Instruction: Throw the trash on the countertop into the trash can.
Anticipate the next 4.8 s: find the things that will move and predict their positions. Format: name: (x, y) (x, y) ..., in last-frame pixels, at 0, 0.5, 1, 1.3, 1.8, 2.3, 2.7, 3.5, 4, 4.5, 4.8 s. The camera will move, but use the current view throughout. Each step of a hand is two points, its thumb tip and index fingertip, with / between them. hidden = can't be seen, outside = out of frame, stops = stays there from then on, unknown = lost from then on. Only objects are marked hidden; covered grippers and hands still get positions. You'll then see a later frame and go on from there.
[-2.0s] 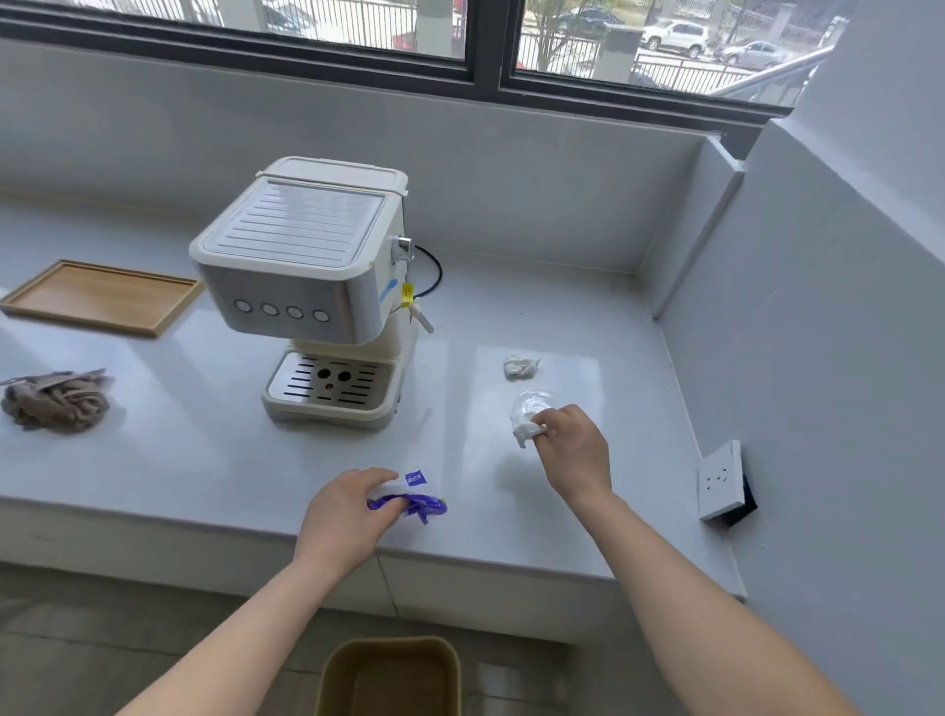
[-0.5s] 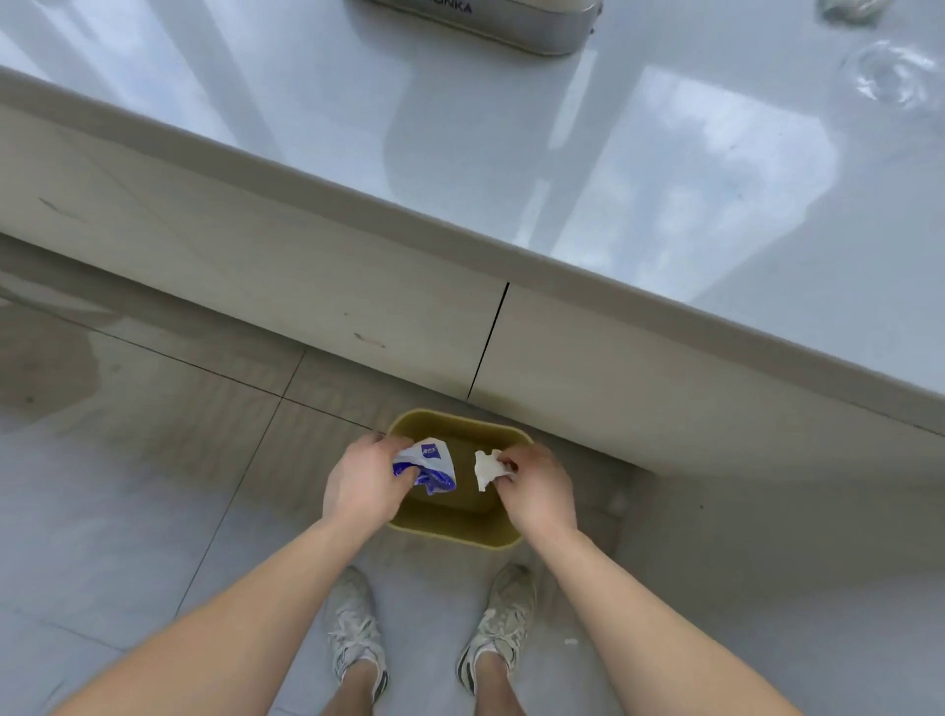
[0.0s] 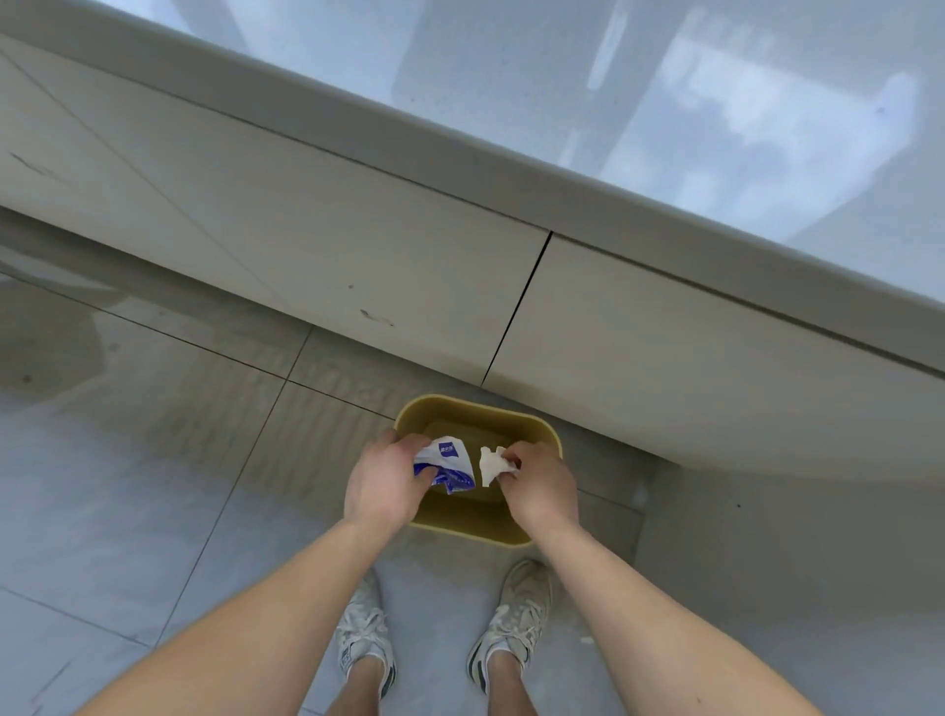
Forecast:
left hand: (435, 464)/(427, 438) (427, 470)/(424, 430) (400, 487)/(402, 437) (404, 474)/(401, 392) (684, 256)/(668, 128) outside outside outside outside outside outside
right hand: (500, 460)/(504, 453) (507, 478)/(512, 454) (514, 493)/(526, 453) (550, 501)/(562, 436) outside outside outside outside outside outside outside

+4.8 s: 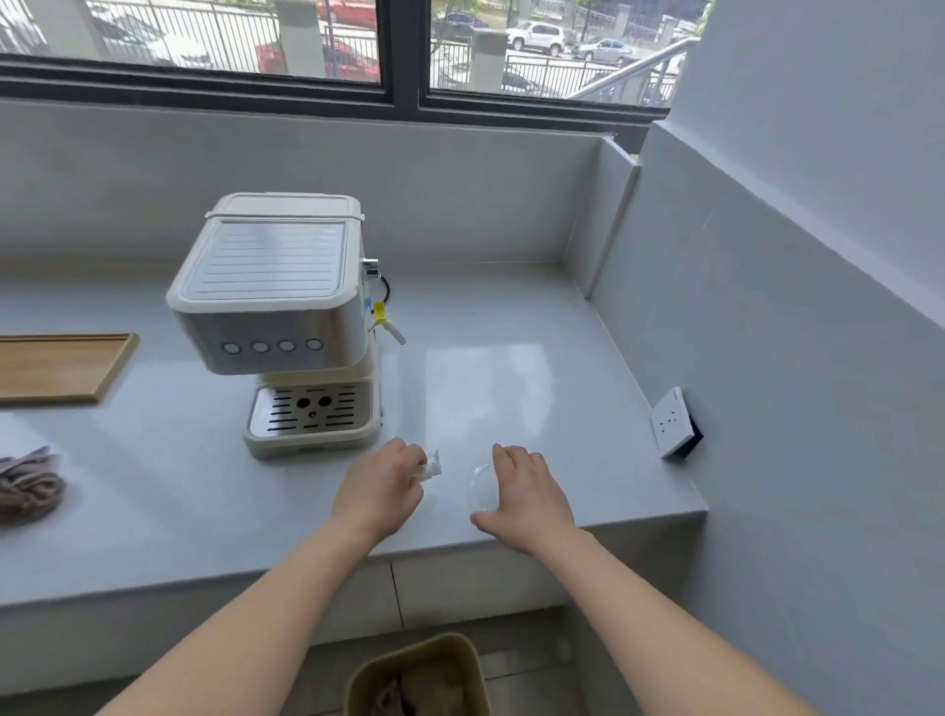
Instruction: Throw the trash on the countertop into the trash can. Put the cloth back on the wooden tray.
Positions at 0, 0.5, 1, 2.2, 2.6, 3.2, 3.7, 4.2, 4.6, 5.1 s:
crumpled white paper wad: (428, 466) (420, 557) (409, 617) (383, 715) outside outside outside outside outside hidden
clear plastic lid: (486, 486) (473, 555) (474, 613) (446, 703) (442, 710) (434, 700) (435, 706) (435, 706) (435, 706) hidden
left hand: (408, 477)/(417, 466) (406, 587)/(414, 570) (397, 648)/(404, 636) outside/(373, 712) outside outside/(380, 694) outside/(364, 696) outside/(336, 703) (309, 708)/(294, 655) (205, 664)/(167, 604)
right hand: (477, 510)/(496, 443) (475, 589)/(483, 509) (470, 657)/(484, 572) outside/(440, 662) outside/(431, 673) outside/(427, 668) (419, 702)/(427, 656) (417, 713)/(425, 654) (383, 695)/(395, 614) (321, 606)/(334, 516)

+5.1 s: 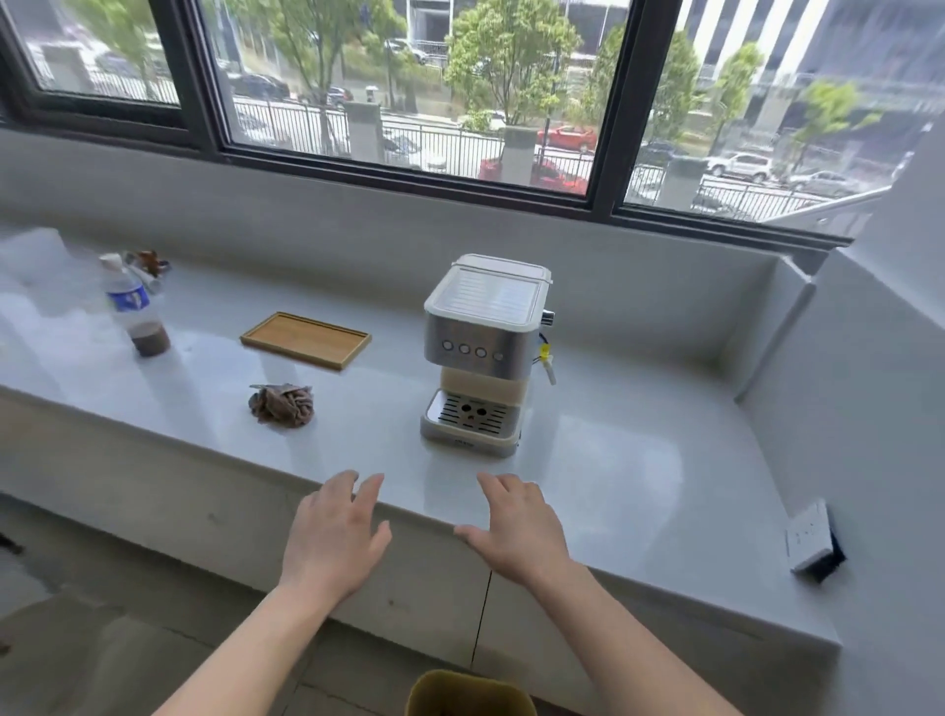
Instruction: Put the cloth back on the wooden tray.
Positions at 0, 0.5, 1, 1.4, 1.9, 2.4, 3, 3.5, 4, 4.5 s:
brown cloth: (282, 404) (282, 404) (282, 404) (282, 404) (282, 404) (291, 401) (291, 404) (307, 336) (315, 328) (319, 338)
left hand: (382, 526)/(372, 481) (310, 478)/(295, 430) (189, 441)/(184, 391) (190, 410)/(186, 366) (250, 378)/(248, 347) (271, 399)/(283, 364) (270, 385)/(271, 389) (290, 321)/(300, 321) (302, 314)/(311, 312) (302, 323)/(314, 321)
right hand: (459, 522)/(481, 471) (395, 478)/(417, 421) (279, 447)/(311, 396) (260, 412)/(289, 370) (292, 384)/(313, 360) (279, 413)/(300, 372) (287, 398)/(295, 396) (308, 340)/(315, 333) (309, 328)/(313, 319) (315, 338)/(323, 329)

